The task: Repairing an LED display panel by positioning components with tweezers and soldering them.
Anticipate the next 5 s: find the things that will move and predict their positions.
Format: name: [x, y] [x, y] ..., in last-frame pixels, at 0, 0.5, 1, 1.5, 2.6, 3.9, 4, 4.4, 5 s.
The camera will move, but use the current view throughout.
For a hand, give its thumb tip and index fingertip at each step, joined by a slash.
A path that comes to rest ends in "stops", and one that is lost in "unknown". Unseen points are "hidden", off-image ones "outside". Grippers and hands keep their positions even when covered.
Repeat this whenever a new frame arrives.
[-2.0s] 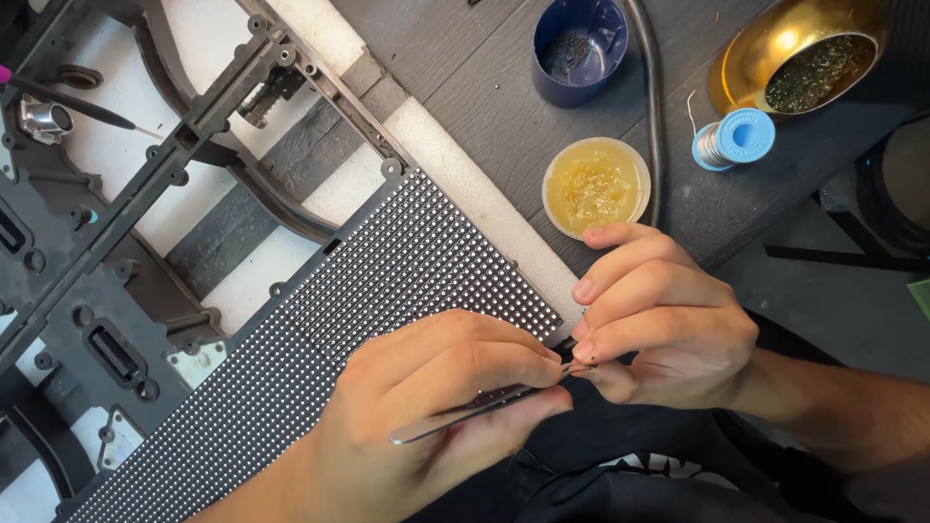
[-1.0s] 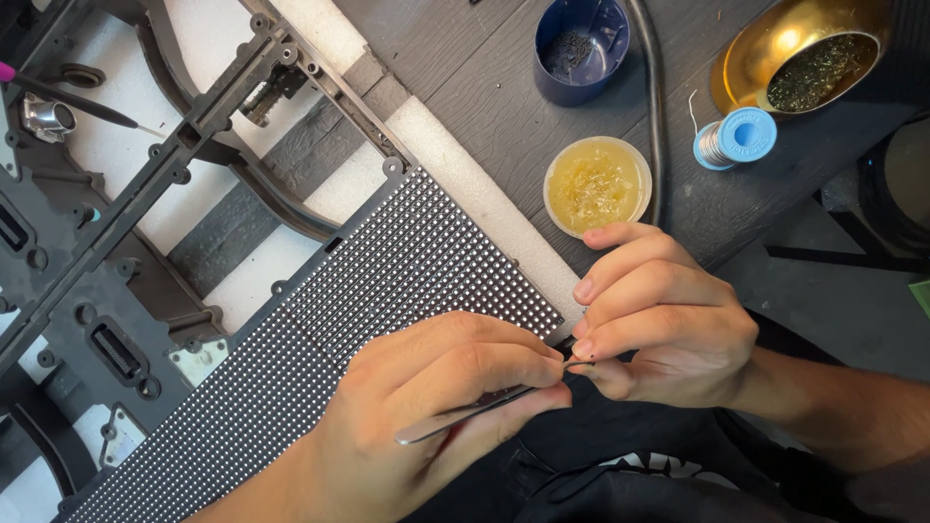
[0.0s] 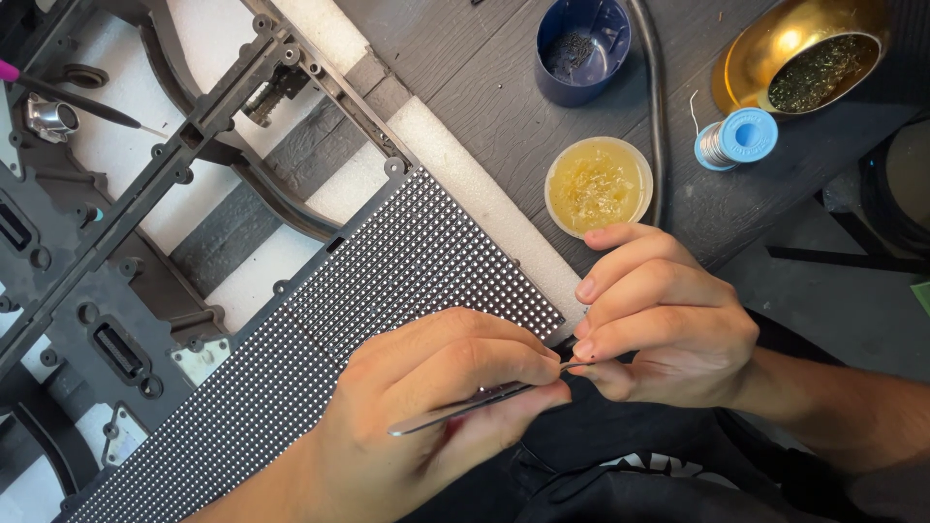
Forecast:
metal tweezers: [487, 397] [494, 415] [497, 422] [501, 441] [498, 458] [379, 335] [363, 328] [334, 339] [378, 343]
left hand: [551, 401]/[554, 378] [555, 412]/[560, 379] [561, 415]/[556, 385] [573, 419]/[566, 397] [552, 428]/[568, 397] [458, 339]/[462, 314] [439, 327]/[440, 309] [410, 352]/[429, 337] [466, 358]/[466, 353]
right hand: [579, 365]/[587, 350] [577, 372]/[586, 348] [580, 371]/[582, 350] [588, 377]/[584, 351] [593, 385]/[584, 377] [589, 325]/[601, 327] [582, 340]/[601, 341] [566, 285]/[572, 296] [602, 306]/[602, 302]

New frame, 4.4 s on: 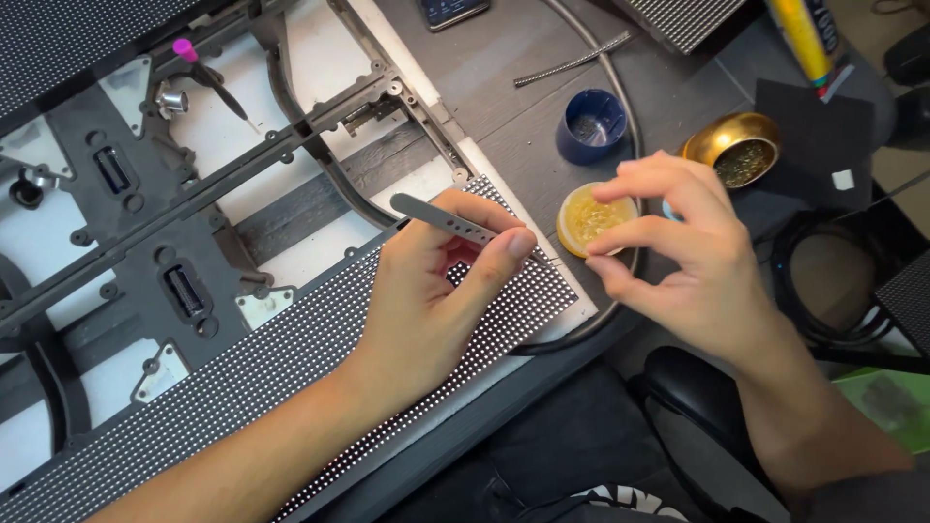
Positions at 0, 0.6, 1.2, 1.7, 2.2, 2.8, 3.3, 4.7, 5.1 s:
metal tweezers: [465, 230] [489, 240] [493, 248] [515, 262] [527, 289] [538, 275] stops
left hand: [522, 234]/[524, 238] [551, 250]/[542, 258] [556, 257]/[544, 261] [564, 272]/[573, 264] [570, 282]/[569, 281] [577, 265]/[564, 274] stops
right hand: [590, 250]/[597, 253] [608, 281]/[609, 275] [588, 293]/[572, 281] [666, 338]/[691, 346] [568, 372]/[556, 339] [569, 353]/[557, 325] [567, 354]/[554, 330] stops

